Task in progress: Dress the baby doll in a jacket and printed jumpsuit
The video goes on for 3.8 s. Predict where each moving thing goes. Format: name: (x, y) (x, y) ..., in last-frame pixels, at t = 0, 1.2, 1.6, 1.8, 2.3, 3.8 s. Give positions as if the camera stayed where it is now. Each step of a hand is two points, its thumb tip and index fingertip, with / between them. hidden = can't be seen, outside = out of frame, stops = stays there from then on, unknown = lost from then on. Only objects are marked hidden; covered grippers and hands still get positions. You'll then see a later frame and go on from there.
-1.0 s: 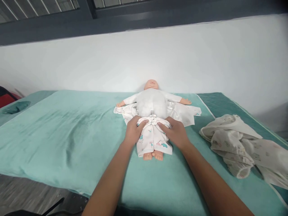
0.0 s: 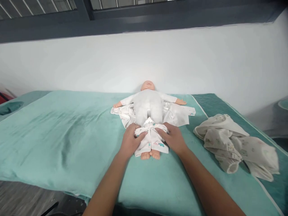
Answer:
white pants with teal print: (152, 139) (150, 143) (152, 150) (152, 162) (169, 202) hidden
left hand: (145, 132)/(141, 132) (144, 147)/(139, 145) (146, 164)/(143, 152) (144, 172)/(138, 164) (120, 201)/(132, 204) unknown
right hand: (157, 129)/(163, 134) (156, 155)/(159, 141) (158, 157)/(161, 148) (164, 165)/(164, 153) (197, 194)/(209, 186) unknown

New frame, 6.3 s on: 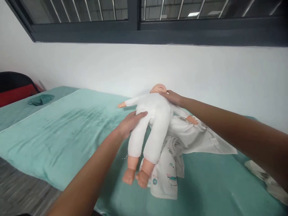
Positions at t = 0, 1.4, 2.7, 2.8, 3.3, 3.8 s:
baby doll: (154, 112) (128, 109) stops
white pants with teal print: (167, 168) (167, 168) outside outside (132, 169) hidden
white baby shirt: (198, 137) hidden (212, 164) (215, 165) (147, 171) hidden
left hand: (149, 111)/(150, 115) (145, 137)/(140, 130) (240, 166)/(266, 140) (236, 183)/(253, 151) (126, 165)/(116, 141) unknown

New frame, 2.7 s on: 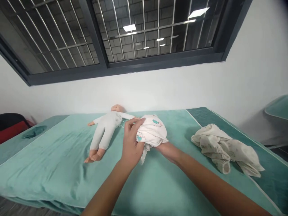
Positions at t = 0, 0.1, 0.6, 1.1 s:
white pants with teal print: (152, 129) (149, 132) (95, 150) hidden
white baby shirt: (151, 143) (153, 143) (109, 161) hidden
left hand: (143, 135)/(146, 121) (147, 145)/(145, 127) (100, 156)/(93, 143) unknown
right hand: (146, 140)/(142, 128) (140, 142)/(137, 128) (109, 197)/(98, 175) (138, 188)/(131, 173)

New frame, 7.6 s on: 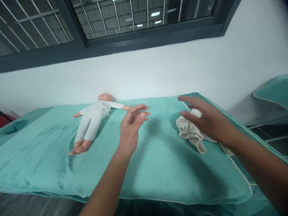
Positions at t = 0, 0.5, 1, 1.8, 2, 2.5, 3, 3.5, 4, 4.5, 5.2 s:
cream baby jacket: (190, 128) (188, 130) (148, 134) (138, 130) (138, 130) (139, 130) (139, 130) (135, 127) (140, 125) (129, 111) (133, 137)
cream pants with beige print: (224, 146) (224, 146) (153, 132) (172, 125) (170, 137) (183, 132) (192, 128) (199, 125) stops
left hand: (143, 116)/(143, 108) (150, 131)/(151, 130) (146, 132)/(145, 125) (125, 125)/(133, 123) (126, 126)/(133, 123) (126, 126)/(132, 122) (129, 126)/(133, 123) (136, 120)/(136, 119) (111, 105)/(117, 99) (72, 90)/(84, 80) (98, 106)/(108, 99)
right hand: (184, 115)/(181, 101) (179, 120)/(180, 122) (137, 117)/(137, 115) (177, 117)/(177, 111) (169, 139)/(169, 126) (189, 128)/(186, 124) unknown

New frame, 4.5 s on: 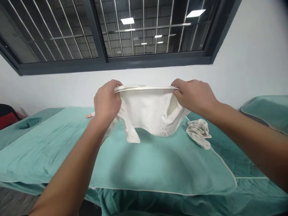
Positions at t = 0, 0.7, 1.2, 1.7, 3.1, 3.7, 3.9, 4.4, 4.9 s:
cream baby jacket: (148, 110) (148, 130) (154, 125) (151, 140) (151, 128) stops
left hand: (116, 94)/(123, 88) (128, 105)/(134, 101) (122, 116)/(126, 114) (127, 124)/(125, 124) (144, 117)/(139, 115) (145, 118)/(140, 115) (145, 119)/(140, 116) (144, 121)/(138, 119) (144, 131)/(138, 126)
right hand: (175, 91)/(172, 89) (162, 113)/(163, 116) (182, 113)/(177, 107) (170, 119)/(167, 117) (154, 118)/(157, 114) (155, 119)/(158, 115) (154, 120)/(158, 116) (154, 125)/(157, 120) (158, 136)/(160, 129)

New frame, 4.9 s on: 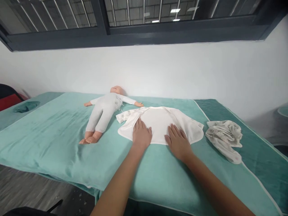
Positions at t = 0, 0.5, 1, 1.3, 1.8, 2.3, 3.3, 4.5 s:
left hand: (150, 128)/(142, 121) (131, 132)/(127, 123) (118, 120)/(120, 112) (118, 120)/(120, 113) (128, 118)/(127, 116) (129, 118)/(129, 115) (129, 118)/(130, 115) (130, 118)/(130, 119)
right hand: (167, 136)/(169, 127) (171, 157)/(172, 140) (142, 124)/(144, 118) (141, 116)/(142, 112) (150, 118)/(153, 112) (171, 121)/(168, 117) unknown

